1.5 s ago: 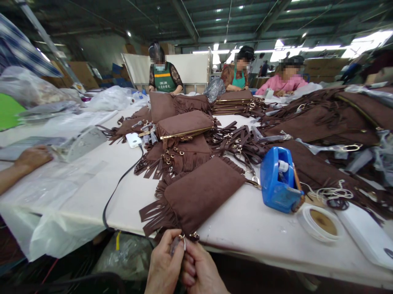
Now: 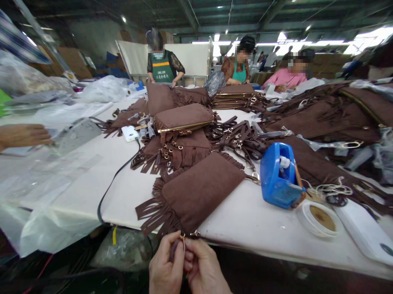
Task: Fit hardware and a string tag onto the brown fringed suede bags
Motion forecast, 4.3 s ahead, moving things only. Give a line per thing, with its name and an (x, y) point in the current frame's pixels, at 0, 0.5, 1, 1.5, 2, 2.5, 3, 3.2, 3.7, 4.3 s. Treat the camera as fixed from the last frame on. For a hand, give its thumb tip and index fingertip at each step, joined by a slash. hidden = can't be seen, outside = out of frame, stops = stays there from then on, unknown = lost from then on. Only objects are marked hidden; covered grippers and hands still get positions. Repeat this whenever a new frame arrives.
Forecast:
left hand: (180, 242)/(179, 235) (178, 249)/(182, 236) (184, 239)/(182, 233) (185, 227)/(181, 224) (186, 231)/(184, 227) (184, 230)/(182, 227) (184, 233)/(182, 228) (183, 233)/(182, 228) (181, 234)/(182, 227) (181, 238)/(183, 229)
right hand: (186, 241)/(188, 243) (186, 243)/(186, 246) (185, 238)/(185, 243) (190, 226)/(185, 233) (190, 227)/(187, 233) (189, 231)/(182, 237) (188, 229)/(183, 239) (188, 230)/(183, 238) (186, 231)/(184, 236) (185, 234)/(184, 238)

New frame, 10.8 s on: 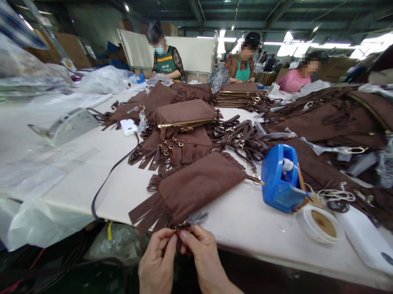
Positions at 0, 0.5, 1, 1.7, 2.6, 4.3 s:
left hand: (177, 235)/(172, 233) (176, 234)/(171, 232) (175, 232)/(171, 233) (175, 237)/(177, 236) (175, 236)/(175, 232) (177, 250)/(176, 251)
right hand: (181, 229)/(180, 241) (181, 230)/(181, 243) (180, 231)/(181, 245) (182, 233)/(180, 244) (181, 233)/(178, 242) (177, 251)/(178, 259)

